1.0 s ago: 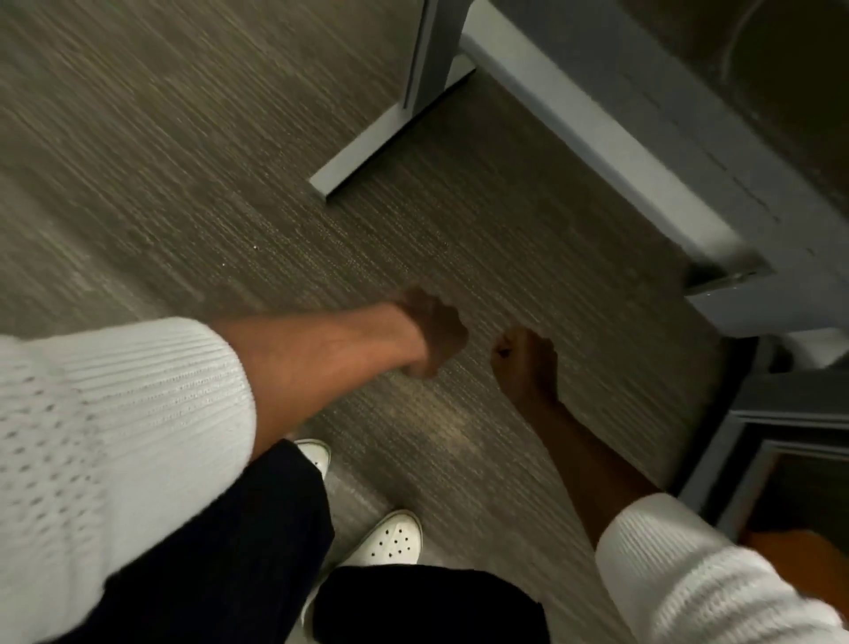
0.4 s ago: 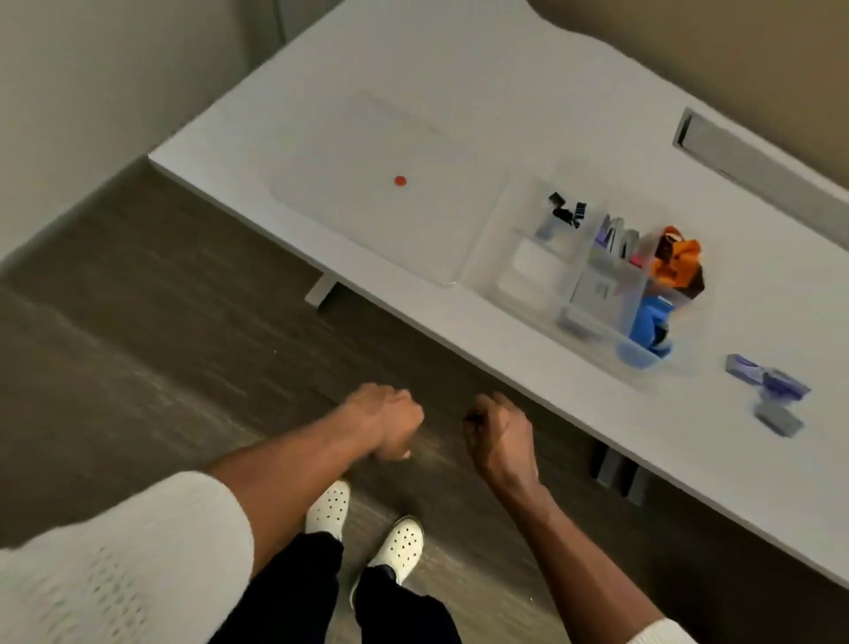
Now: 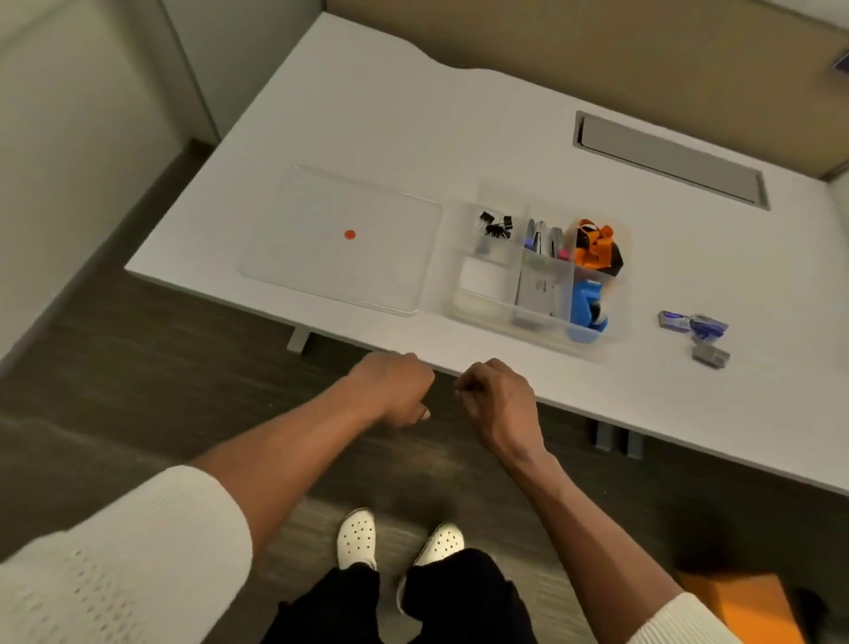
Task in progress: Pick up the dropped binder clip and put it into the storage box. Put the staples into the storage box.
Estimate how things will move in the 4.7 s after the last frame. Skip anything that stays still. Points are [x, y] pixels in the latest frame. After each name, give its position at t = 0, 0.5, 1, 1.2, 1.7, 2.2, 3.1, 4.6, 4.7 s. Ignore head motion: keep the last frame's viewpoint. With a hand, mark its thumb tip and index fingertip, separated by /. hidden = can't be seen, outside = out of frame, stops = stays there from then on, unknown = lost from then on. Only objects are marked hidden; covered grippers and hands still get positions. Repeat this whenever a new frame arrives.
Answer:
black binder clip: [468, 386] [532, 281] [520, 218] [515, 217] hidden hidden hidden hidden hidden
bunch of small staple boxes: [699, 336] [699, 336] [699, 336] [699, 336] [699, 336] [704, 333] [713, 329] [525, 240] [511, 240]
left hand: [431, 408]/[415, 388] [491, 291]/[471, 279] [529, 283]/[496, 214] [528, 288]/[496, 221] [529, 285]/[484, 262] [664, 281]/[640, 265] [696, 322]/[702, 313] [509, 252]/[498, 244] [498, 252]/[483, 241]
right hand: [464, 389]/[462, 388] [522, 278]/[521, 272] [525, 218]/[519, 211] [521, 219]/[515, 210] [542, 218]/[541, 208] [685, 283]/[699, 270] [695, 341]/[713, 326] [512, 252]/[530, 222] [501, 255]/[519, 227]

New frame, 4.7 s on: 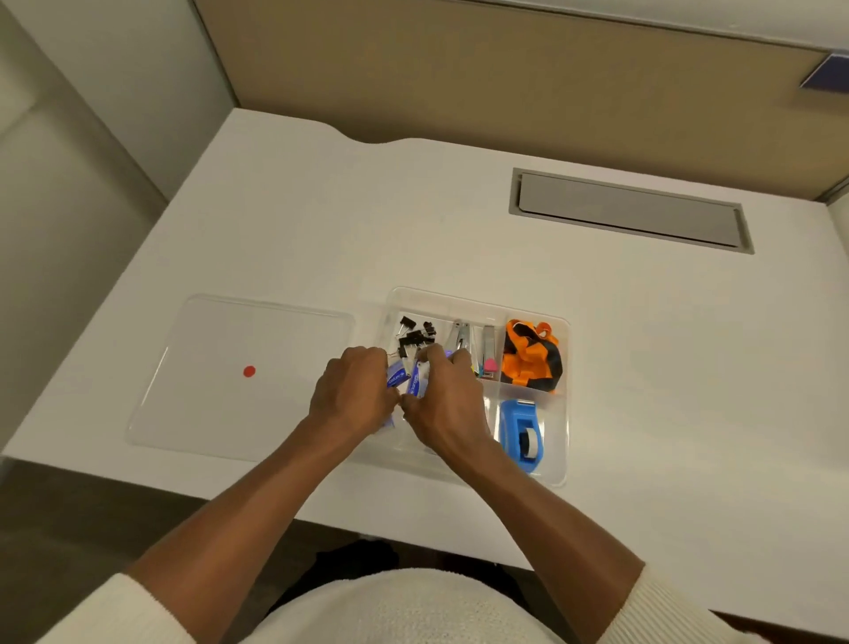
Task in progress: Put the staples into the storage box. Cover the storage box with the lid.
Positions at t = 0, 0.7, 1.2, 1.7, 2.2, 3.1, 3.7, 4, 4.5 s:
bunch of small staple boxes: [406, 380] [395, 411] stops
clear plastic lid with red dot: [244, 376] [244, 376] [244, 376] [269, 378] [273, 379] [341, 324] [473, 383] [470, 379] [465, 383]
left hand: [397, 390]/[380, 378] [406, 380]/[384, 383] [323, 364]/[308, 381] [204, 362]/[158, 353] [215, 347]/[155, 345] [231, 294]/[207, 301] [406, 351]/[376, 351] [411, 353]/[383, 350] [422, 364]/[407, 316]
right hand: [397, 398]/[418, 358] [431, 399]/[424, 377] [373, 379]/[369, 365] [298, 386]/[319, 355] [278, 372]/[322, 340] [364, 299]/[416, 276] [514, 368]/[557, 352] [512, 381]/[552, 352] [509, 388]/[556, 349]

